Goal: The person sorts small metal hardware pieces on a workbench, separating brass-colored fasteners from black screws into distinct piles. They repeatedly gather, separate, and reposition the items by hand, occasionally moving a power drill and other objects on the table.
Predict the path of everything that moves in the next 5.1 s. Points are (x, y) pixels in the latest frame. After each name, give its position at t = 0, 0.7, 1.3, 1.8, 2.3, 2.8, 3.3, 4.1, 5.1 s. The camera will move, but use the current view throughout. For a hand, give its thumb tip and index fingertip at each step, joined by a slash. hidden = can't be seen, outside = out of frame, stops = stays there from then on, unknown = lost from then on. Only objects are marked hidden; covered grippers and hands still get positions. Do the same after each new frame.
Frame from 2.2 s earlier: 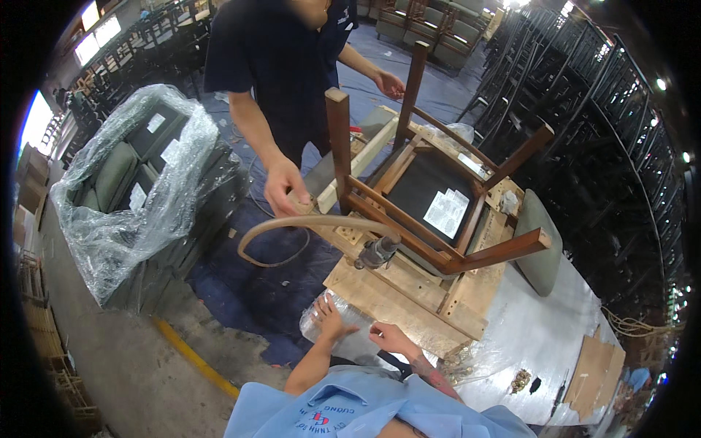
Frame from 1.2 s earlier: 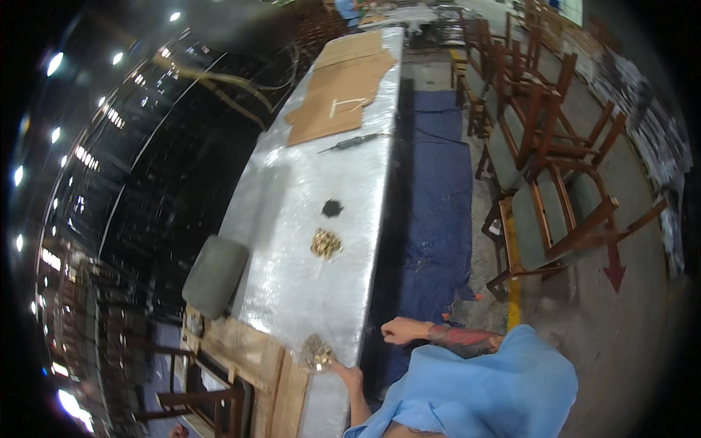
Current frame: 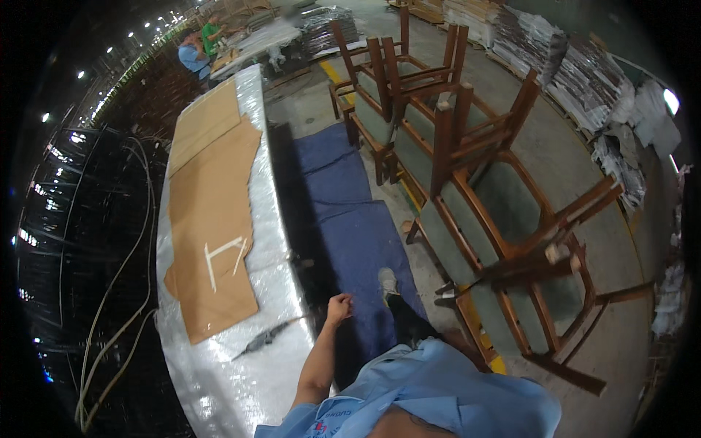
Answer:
left hand: (343, 303)/(347, 302) (319, 257)/(320, 262) (278, 132)/(283, 133) (276, 133)/(281, 135) (274, 123)/(279, 124) (275, 113)/(279, 116) (280, 118)/(281, 119) (246, 87)/(250, 88) (228, 86)/(231, 90)
right hand: (436, 338)/(433, 340) (384, 177)/(385, 180) (357, 129)/(359, 131) (285, 96)/(288, 95) (269, 97)/(272, 96) (276, 89)/(278, 87) (289, 78)/(291, 79) (236, 17)/(233, 19) (251, 45)/(252, 47)

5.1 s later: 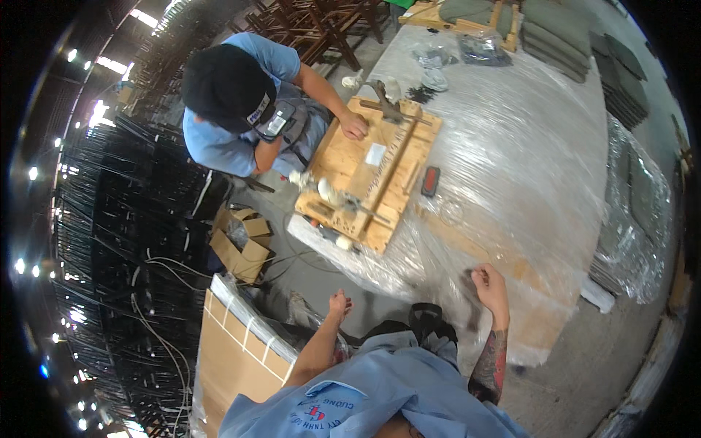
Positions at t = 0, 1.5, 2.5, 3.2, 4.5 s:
left hand: (336, 284)/(340, 291) (322, 257)/(341, 269) (331, 253)/(345, 260) (330, 245)/(344, 250) (334, 243)/(347, 247)
right hand: (473, 272)/(475, 267) (395, 124)/(395, 125) (430, 157)/(440, 157) (447, 147)/(453, 148) (402, 159)/(411, 151)

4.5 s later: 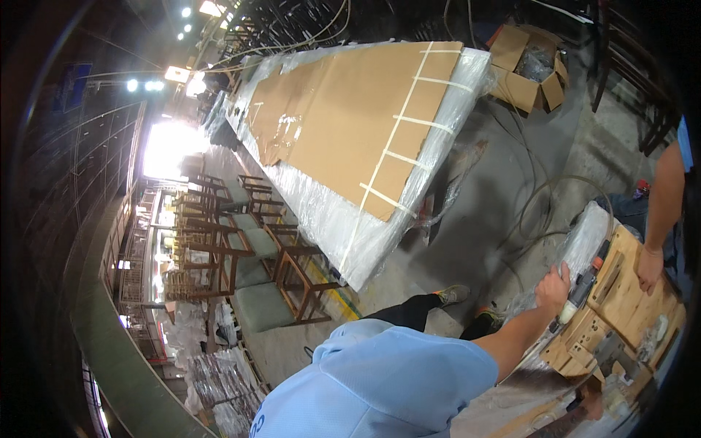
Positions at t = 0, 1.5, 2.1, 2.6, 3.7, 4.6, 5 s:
left hand: (564, 263)/(555, 274) (449, 272)/(450, 272) (334, 293)/(333, 294) (303, 280)/(308, 283) (290, 251)/(295, 251) (229, 179)/(229, 183) (227, 174)/(229, 174)
right hand: (619, 352)/(621, 361) (521, 400)/(527, 413) (407, 376)/(417, 379) (375, 343)/(375, 343) (288, 192)/(293, 191) (269, 167)/(272, 169) (253, 165)/(257, 165)

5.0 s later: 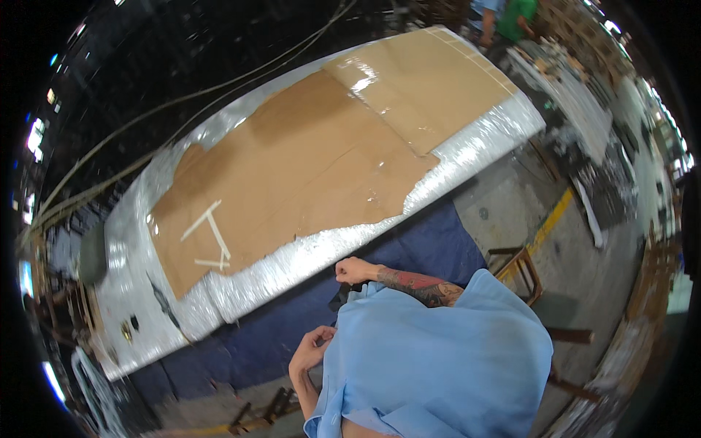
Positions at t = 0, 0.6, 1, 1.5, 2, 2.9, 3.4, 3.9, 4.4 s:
black waist bag with strap: hidden (329, 340) (337, 349) (349, 355) (340, 349) (351, 343) (373, 333) (275, 241) (251, 411)
left hand: (337, 341)/(339, 335) (314, 357)/(315, 354) (323, 361)/(322, 356) (323, 366)/(326, 359) (325, 357)/(323, 353) (334, 353)/(329, 352) (316, 314)/(316, 314) (286, 270)/(292, 271) outside
right hand: (338, 279)/(340, 277) (337, 351)/(329, 346) (338, 361)/(336, 349) (340, 364)/(340, 354) (356, 360)/(359, 346) (371, 356)/(371, 352) (392, 355)/(388, 340) (425, 274)/(418, 264) (339, 166)/(324, 153)

